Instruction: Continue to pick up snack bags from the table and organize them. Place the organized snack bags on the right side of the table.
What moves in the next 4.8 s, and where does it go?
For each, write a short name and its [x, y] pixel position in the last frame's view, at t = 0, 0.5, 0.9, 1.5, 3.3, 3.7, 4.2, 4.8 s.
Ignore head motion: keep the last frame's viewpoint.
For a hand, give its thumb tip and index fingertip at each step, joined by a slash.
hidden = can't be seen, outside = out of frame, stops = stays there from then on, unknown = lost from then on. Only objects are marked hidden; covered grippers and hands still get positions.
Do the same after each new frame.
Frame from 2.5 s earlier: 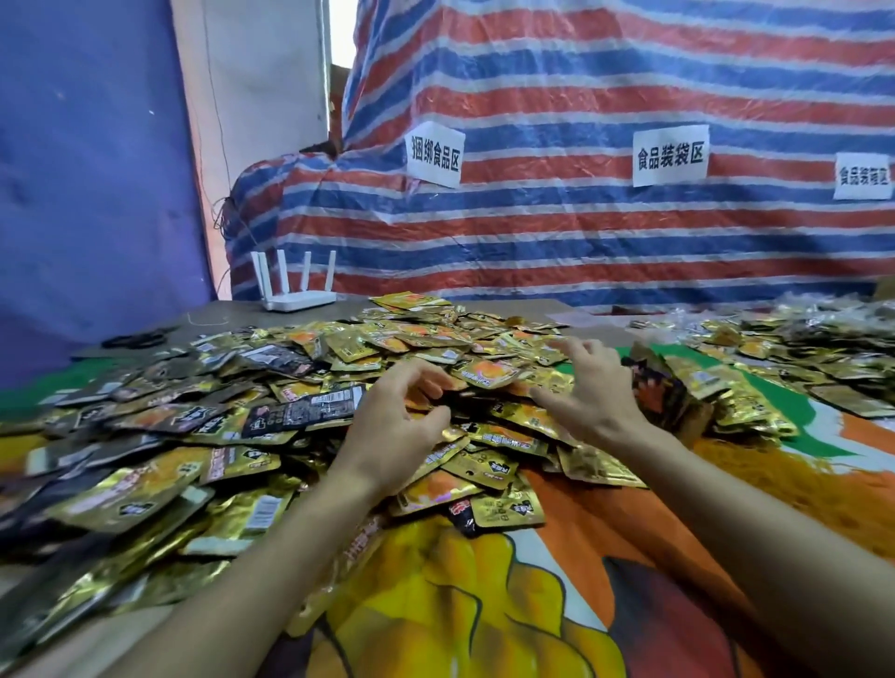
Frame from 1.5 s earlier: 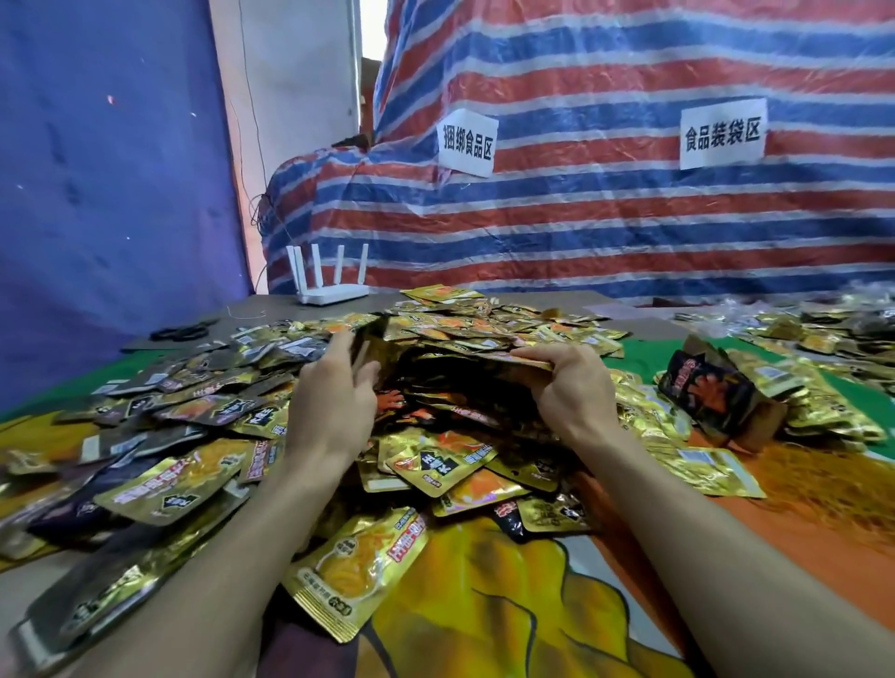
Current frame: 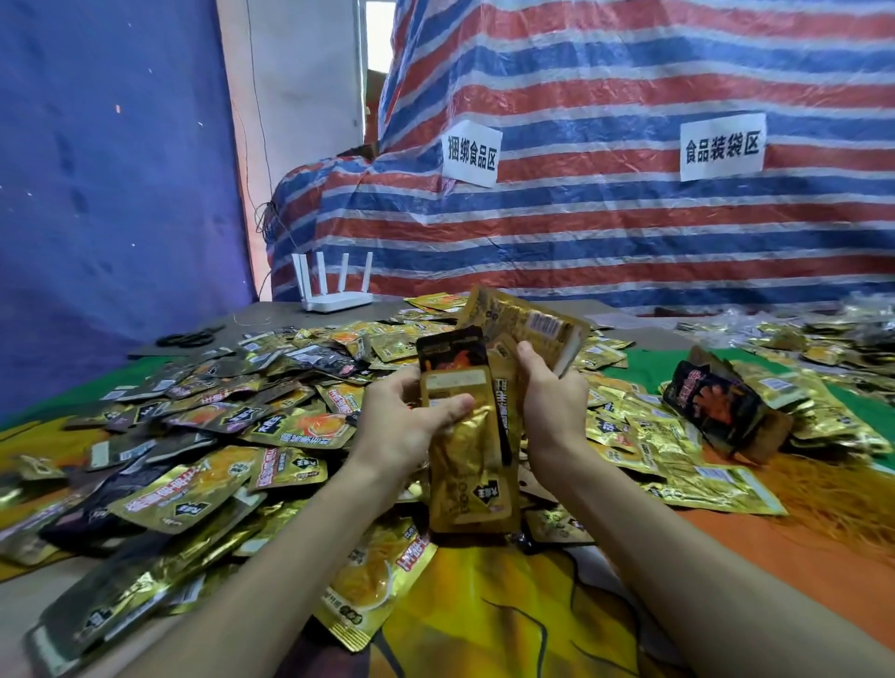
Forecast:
stack of gold and black snack bags: [475, 412] [420, 369] [440, 385] [467, 388] [437, 386] [454, 401] [442, 404] [434, 397]
left hand: [467, 401]/[459, 386] [390, 345]/[377, 334] [408, 363]/[401, 347] [465, 382]/[462, 351] [469, 404]/[459, 400] [501, 418]/[493, 411] [471, 403]/[491, 397] [458, 393]/[492, 393]
right hand: [521, 344]/[502, 358] [524, 353]/[541, 374] [503, 345]/[483, 344] [501, 320]/[475, 314] [472, 349]/[464, 339] [663, 448]/[664, 448] [831, 516]/[840, 516] [476, 365]/[474, 364]

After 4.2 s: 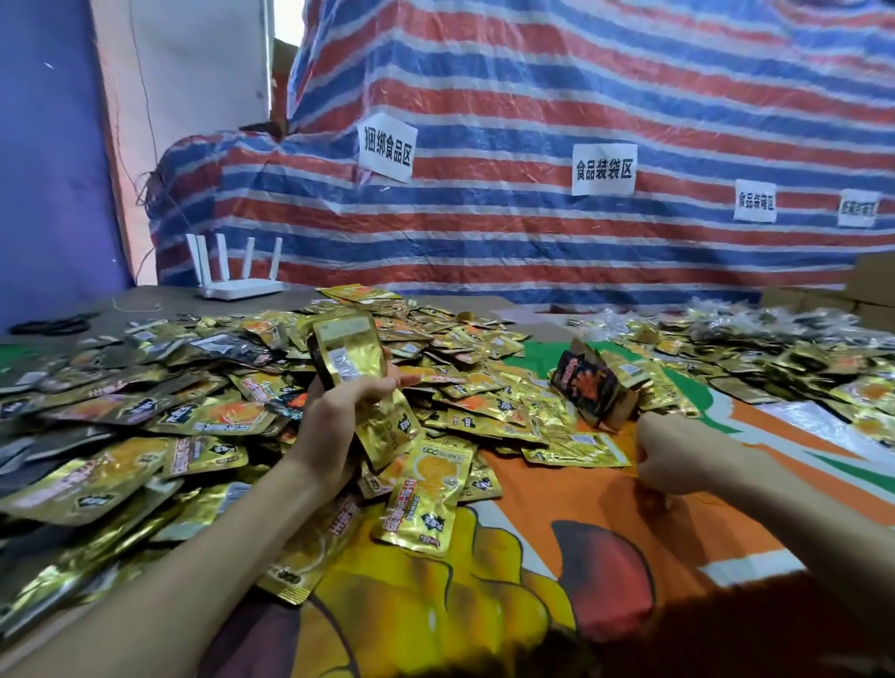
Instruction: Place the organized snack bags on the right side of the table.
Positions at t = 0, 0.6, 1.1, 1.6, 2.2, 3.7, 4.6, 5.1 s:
stack of gold and black snack bags: [364, 387] [354, 376] [361, 394] [367, 397] [358, 403] [349, 370] [586, 326] [609, 380]
left hand: [390, 386]/[408, 381] [379, 377]/[408, 376] [372, 390]/[405, 383] [379, 395]/[409, 388] [371, 387]/[398, 376] [349, 342]/[387, 342] [421, 381]/[414, 366] [442, 397]/[443, 361]
right hand: [653, 461]/[657, 460] [395, 352]/[393, 351] [422, 380]/[423, 378] [423, 382]/[419, 380] [445, 355]/[423, 321] [388, 361]/[392, 356] [565, 325]/[610, 308] [588, 355]/[622, 373]

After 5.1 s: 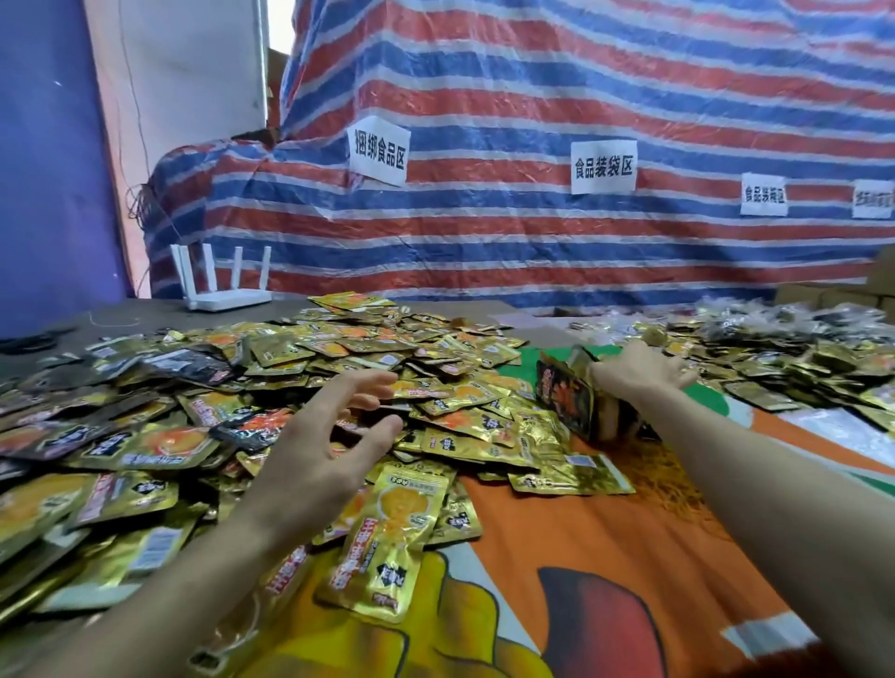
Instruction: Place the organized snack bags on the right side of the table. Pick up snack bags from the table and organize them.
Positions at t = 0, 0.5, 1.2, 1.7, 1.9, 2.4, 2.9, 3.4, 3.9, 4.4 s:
stack of gold and black snack bags: [608, 391] [585, 394] stops
stack of gold snack bags: hidden hidden [408, 456] [413, 431] [407, 408] [370, 384] [332, 378] [362, 403] [370, 403] [357, 404]
left hand: [398, 422]/[402, 378] [412, 510]/[390, 459] [382, 547]/[381, 479] [377, 485]/[404, 467] [362, 448]/[380, 449] [288, 359]/[300, 361] [250, 336]/[247, 342] [372, 438]/[365, 407] [353, 399]/[364, 412] [369, 390]/[348, 369]
right hand: [586, 362]/[624, 382] [395, 435]/[407, 401] [470, 453]/[441, 413] [450, 397]/[439, 393] [452, 379]/[440, 384] [461, 365]/[445, 367] [412, 374]/[392, 370] [397, 384]/[372, 376] [429, 371]/[410, 360] [364, 398]/[371, 373]

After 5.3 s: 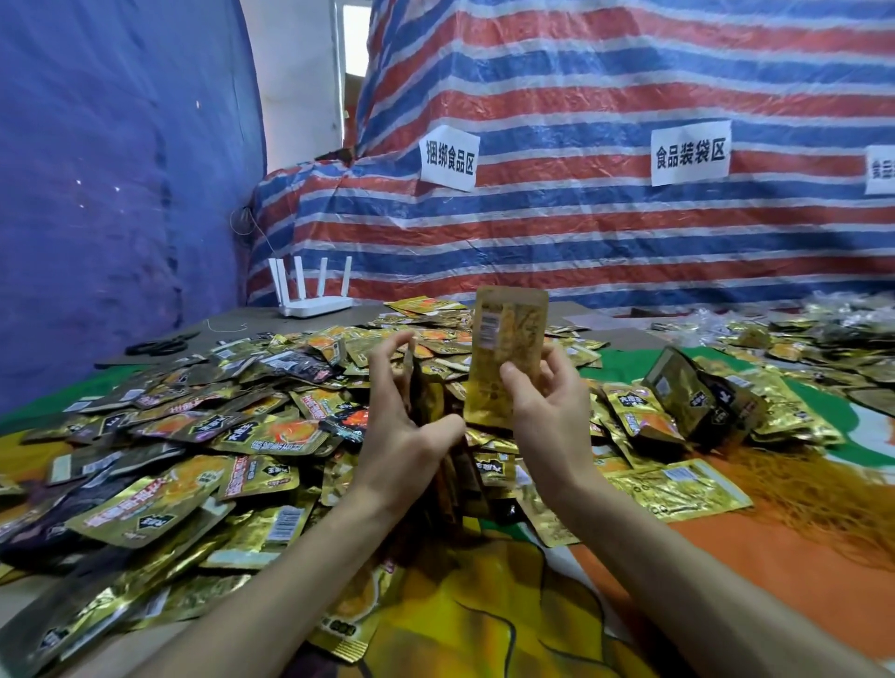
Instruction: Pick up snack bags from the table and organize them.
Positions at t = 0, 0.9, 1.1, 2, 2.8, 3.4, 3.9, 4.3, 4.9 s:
stack of gold snack bags: [436, 440] [464, 449] [469, 448] [440, 451] [419, 428] [396, 425] [403, 436] stops
single gold snack bag: [505, 356] [622, 419] [617, 415] [579, 455] stops
left hand: [456, 424]/[427, 335] [505, 469]/[475, 342] [502, 470]/[479, 343] [462, 447]/[439, 332] [459, 416]/[454, 383] [432, 413]/[469, 405] [428, 416]/[448, 413] [419, 423]/[447, 412] [422, 412]/[441, 404]
right hand: [507, 363]/[505, 350] [642, 390]/[648, 373] [621, 406]/[634, 405] [847, 545]/[868, 530] [642, 419]/[702, 446] [471, 384]/[471, 401] [469, 412]/[457, 406] [463, 417]/[462, 422] [470, 383]/[457, 340]

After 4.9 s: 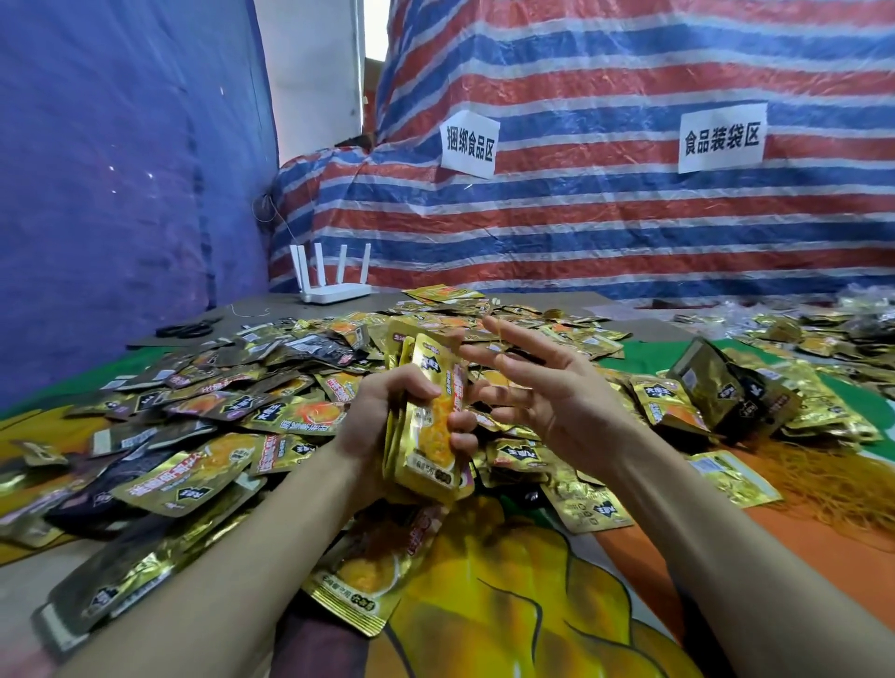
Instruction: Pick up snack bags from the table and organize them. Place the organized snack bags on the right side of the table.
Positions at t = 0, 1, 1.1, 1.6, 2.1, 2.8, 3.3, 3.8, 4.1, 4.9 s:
stack of gold snack bags: [427, 415] [436, 401] [434, 402] [441, 394] [632, 329] [686, 392] stops
stack of gold snack bags: hidden hidden hidden hidden hidden hidden [470, 401] [479, 354] [430, 346] [422, 370]
left hand: [447, 396]/[464, 390] [421, 350]/[464, 369] [416, 350]/[460, 370] [461, 340]/[433, 342] [496, 369]/[482, 350] [498, 485]/[467, 401] [407, 439]/[412, 416] [390, 389]/[416, 372] [348, 314]/[361, 319] [345, 359]/[350, 372]
right hand: [495, 369]/[482, 326] [403, 433]/[437, 309] [400, 436]/[425, 324] [420, 449]/[455, 399] [608, 356]/[644, 334] [525, 410]/[504, 355] [518, 402]/[492, 373] [537, 340]/[530, 347] [546, 326]/[533, 323] [483, 349]/[467, 360]

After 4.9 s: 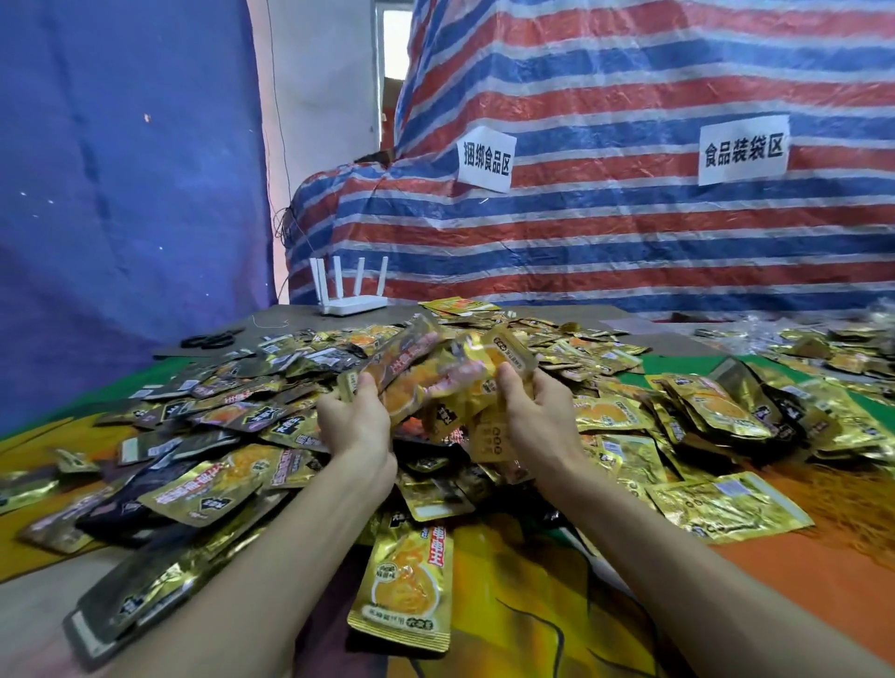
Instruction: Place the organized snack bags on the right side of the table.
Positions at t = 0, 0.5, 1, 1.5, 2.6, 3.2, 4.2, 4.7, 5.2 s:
stack of gold snack bags: [441, 384] [424, 374] [474, 389] [471, 398] [482, 389] [481, 425] [471, 443] stops
left hand: [365, 372]/[369, 385] [371, 370]/[349, 372] [439, 365]/[416, 377] [431, 369]/[390, 364] [478, 428]/[475, 366] [504, 439]/[488, 383] [525, 435]/[499, 407] [533, 444]/[497, 406] [515, 442]/[514, 402]
right hand: [501, 364]/[485, 375] [435, 360]/[425, 365] [480, 382]/[474, 390] [487, 408]/[484, 390] [487, 403]/[476, 370] [515, 351]/[488, 375] [606, 419]/[603, 423] unknown

